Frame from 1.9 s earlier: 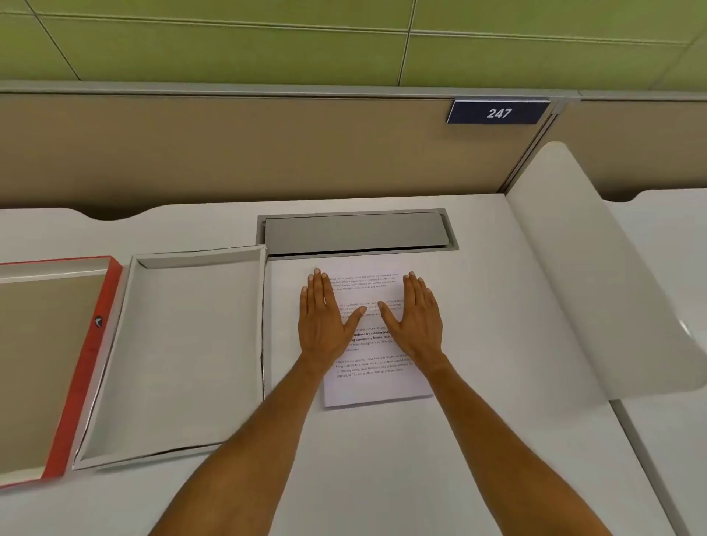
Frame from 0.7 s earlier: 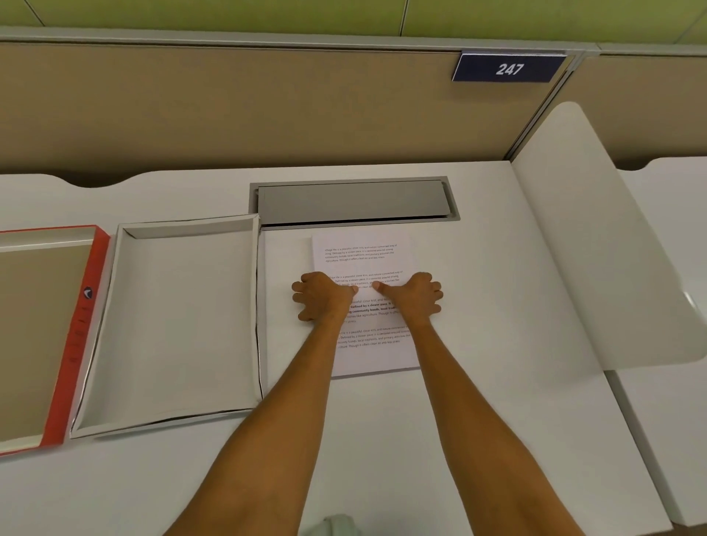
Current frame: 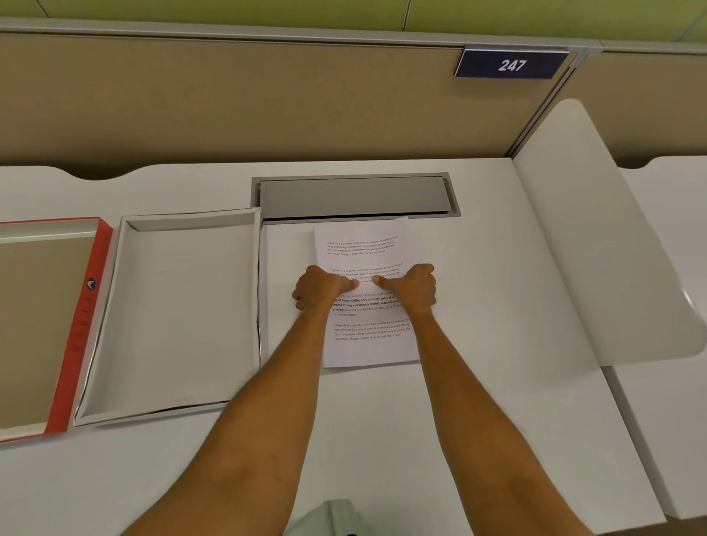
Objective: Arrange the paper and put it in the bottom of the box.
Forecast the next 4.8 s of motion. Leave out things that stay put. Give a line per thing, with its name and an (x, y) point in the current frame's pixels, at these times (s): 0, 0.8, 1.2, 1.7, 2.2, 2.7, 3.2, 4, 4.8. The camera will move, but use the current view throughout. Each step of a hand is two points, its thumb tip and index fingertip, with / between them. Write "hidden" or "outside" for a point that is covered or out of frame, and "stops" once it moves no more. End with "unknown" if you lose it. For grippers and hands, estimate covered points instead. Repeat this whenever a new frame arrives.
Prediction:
stack of printed paper: (366, 291) (371, 286) (397, 241) (393, 255) (388, 257) (386, 250) (370, 255) (277, 276) (176, 290)
left hand: (355, 279)/(324, 282) (354, 284)/(328, 276) (365, 265)/(344, 240) (363, 275)/(342, 252) (364, 267)/(327, 239) (361, 262)/(332, 237) (349, 246)/(321, 237) (259, 265)/(236, 258) (160, 283)/(145, 273)
right hand: (376, 276)/(416, 272) (387, 278)/(422, 271) (413, 256)/(455, 239) (406, 270)/(445, 243) (403, 272)/(442, 242) (393, 266)/(435, 242) (383, 249)/(425, 244) (291, 264)/(338, 255) (192, 281)/(240, 267)

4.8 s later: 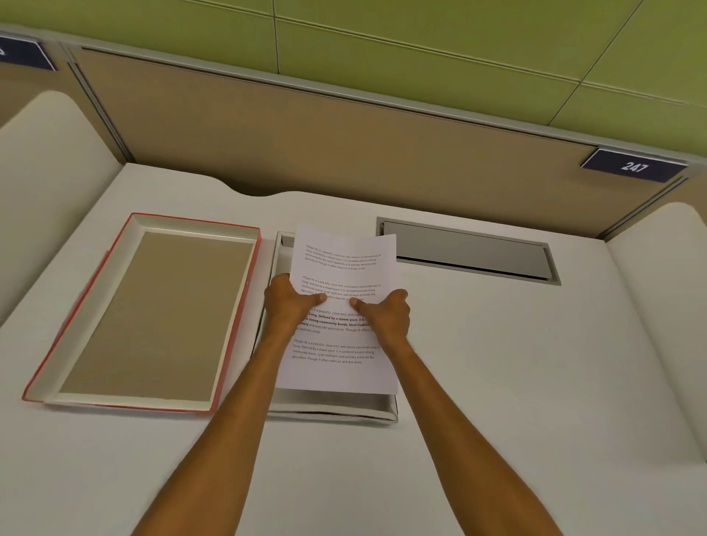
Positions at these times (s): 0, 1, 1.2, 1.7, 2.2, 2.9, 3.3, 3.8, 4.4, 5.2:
stack of printed paper: (340, 306) (327, 313) stops
left hand: (324, 297)/(308, 285) (308, 302)/(298, 291) (307, 303)/(297, 292) (306, 305)/(293, 297) (308, 311)/(285, 304) (313, 312)/(286, 297) (335, 357)/(333, 366) (328, 363)/(324, 371) (324, 359)/(319, 365) (206, 283)/(197, 278)
right hand: (351, 300)/(386, 296) (352, 314)/(364, 303) (352, 317)/(365, 305) (350, 319)/(369, 308) (345, 314)/(372, 305) (343, 307)/(372, 302) (335, 269)/(353, 246) (324, 274)/(332, 255) (323, 276)/(331, 253) (266, 274)/(286, 257)

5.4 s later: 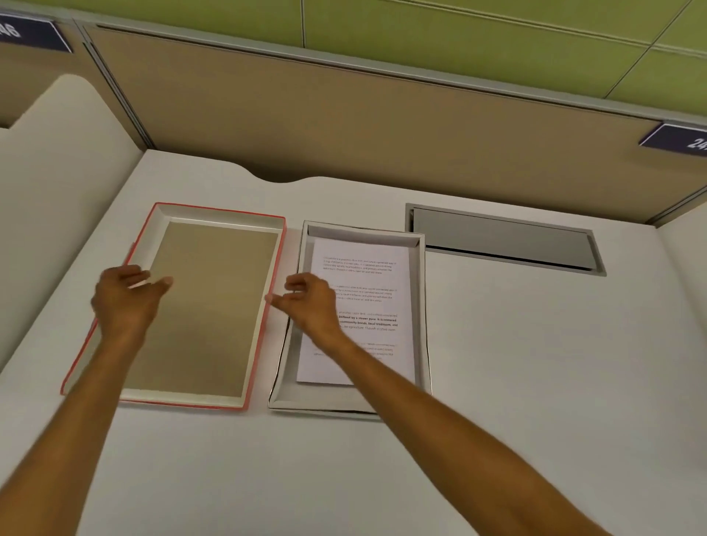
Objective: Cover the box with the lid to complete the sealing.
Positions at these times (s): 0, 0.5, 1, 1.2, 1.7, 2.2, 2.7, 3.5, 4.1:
red box lid: (192, 301) (191, 302) (179, 298) (171, 288) (205, 284) (240, 265) (340, 296) (362, 311) (360, 316)
left hand: (171, 282)/(142, 275) (121, 321)/(96, 318) (89, 313)/(50, 294) (89, 288)/(52, 268) (188, 281)/(139, 223) (203, 270)/(223, 298) (263, 275)/(274, 271) (298, 293)/(282, 277) (301, 301)/(278, 288)
right hand: (263, 302)/(285, 288) (256, 345)/(265, 341) (237, 325)/(259, 314) (142, 292)/(182, 280) (171, 241)/(178, 232) (271, 209)/(266, 206) (429, 267)/(410, 287) (442, 308)/(427, 311) (434, 310)/(435, 310)

